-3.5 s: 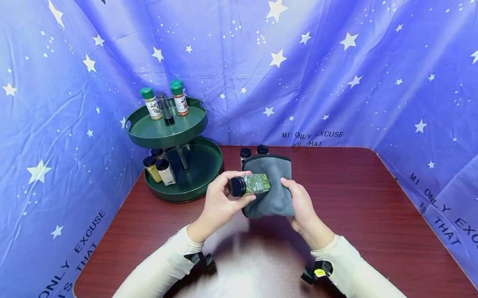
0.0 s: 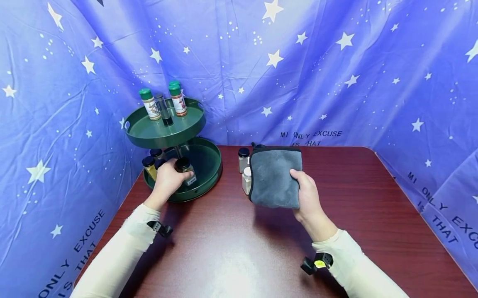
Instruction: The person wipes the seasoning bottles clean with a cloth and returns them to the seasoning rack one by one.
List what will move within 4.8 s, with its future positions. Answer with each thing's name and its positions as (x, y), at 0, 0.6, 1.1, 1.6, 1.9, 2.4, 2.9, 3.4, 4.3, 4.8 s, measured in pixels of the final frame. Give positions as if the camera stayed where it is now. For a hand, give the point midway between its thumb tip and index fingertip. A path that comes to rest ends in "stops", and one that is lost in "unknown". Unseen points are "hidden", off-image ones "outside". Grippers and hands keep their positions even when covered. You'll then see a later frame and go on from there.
black-capped jar of green herbs: (186, 171) (181, 175) (180, 177) stops
left hand: (193, 170) (188, 174) (186, 177) (184, 178) (183, 173) (183, 166) (195, 160) (221, 161) (255, 175) (258, 180)

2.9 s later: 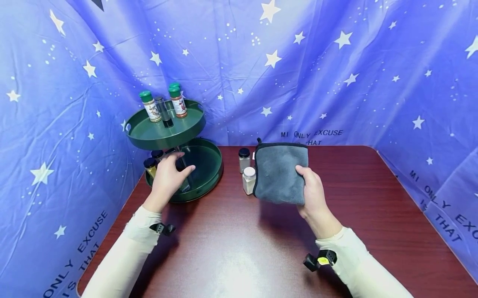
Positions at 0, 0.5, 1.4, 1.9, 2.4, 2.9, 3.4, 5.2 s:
gray cleaning cloth: (281, 174) (282, 173) (283, 173) (282, 173) (282, 173) (283, 172) (279, 176) (253, 202)
white-capped jar of pale seasoning: (249, 180) (249, 180) (249, 180) (249, 181) (250, 181) (249, 187) (247, 201) hidden
left hand: (195, 161) (221, 161) (255, 175) (258, 180) (258, 181) (258, 188) (257, 201) (262, 203)
right hand: (302, 167) (303, 167) (303, 167) (303, 167) (303, 166) (304, 166) (298, 169) (271, 206)

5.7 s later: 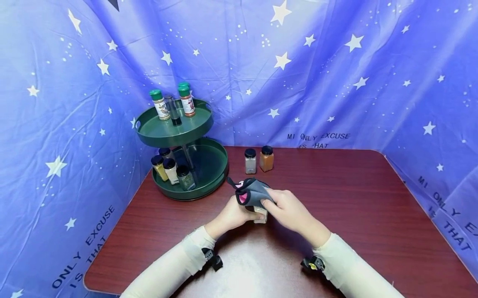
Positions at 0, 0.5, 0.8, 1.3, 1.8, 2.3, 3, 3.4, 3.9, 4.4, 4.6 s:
gray cleaning cloth: (254, 193) (256, 203) (261, 197) (255, 194) (261, 200) (271, 197) (275, 205) (276, 198) (276, 203) (275, 209) (273, 210)
right hand: (265, 198) (271, 208) (283, 201) (263, 198) (279, 208) (281, 195) (283, 196) (285, 189) (284, 192) (283, 197) (281, 200)

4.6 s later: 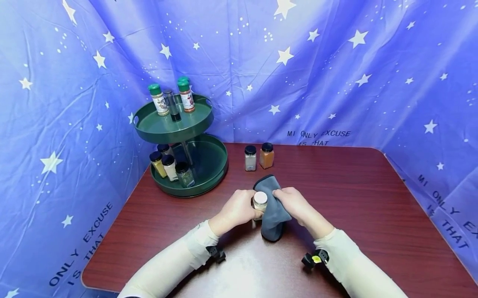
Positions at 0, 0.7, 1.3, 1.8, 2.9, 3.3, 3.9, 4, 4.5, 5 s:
gray cleaning cloth: (274, 208) (278, 197) (284, 188) (284, 187) (273, 189) (274, 200) (273, 196) (272, 200) (275, 187) (274, 198)
right hand: (282, 198) (288, 186) (296, 178) (296, 179) (283, 186) (285, 194) (285, 190) (282, 193) (288, 182) (284, 192)

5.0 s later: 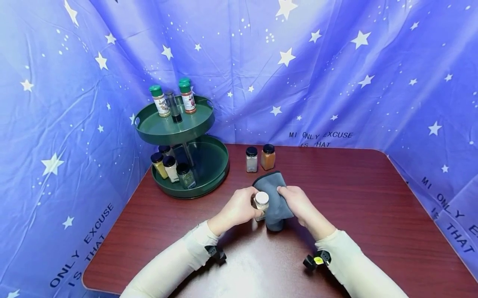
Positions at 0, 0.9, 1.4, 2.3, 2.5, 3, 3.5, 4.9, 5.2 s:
gray cleaning cloth: (275, 200) (284, 185) (284, 184) (284, 183) (284, 184) (275, 190) (276, 198) stops
right hand: (285, 193) (299, 177) (299, 177) (299, 177) (297, 177) (285, 184) (286, 193) (288, 195) (288, 191)

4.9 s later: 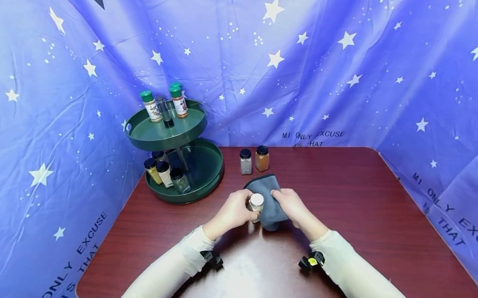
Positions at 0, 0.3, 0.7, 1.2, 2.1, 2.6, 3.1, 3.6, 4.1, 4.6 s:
gray cleaning cloth: (270, 202) (270, 199) (277, 187) (278, 185) (278, 185) (278, 184) (274, 188) (268, 202) (270, 190) (271, 193)
right hand: (281, 196) (281, 192) (291, 178) (293, 175) (293, 176) (293, 177) (288, 180) (278, 195) (283, 186) (282, 186)

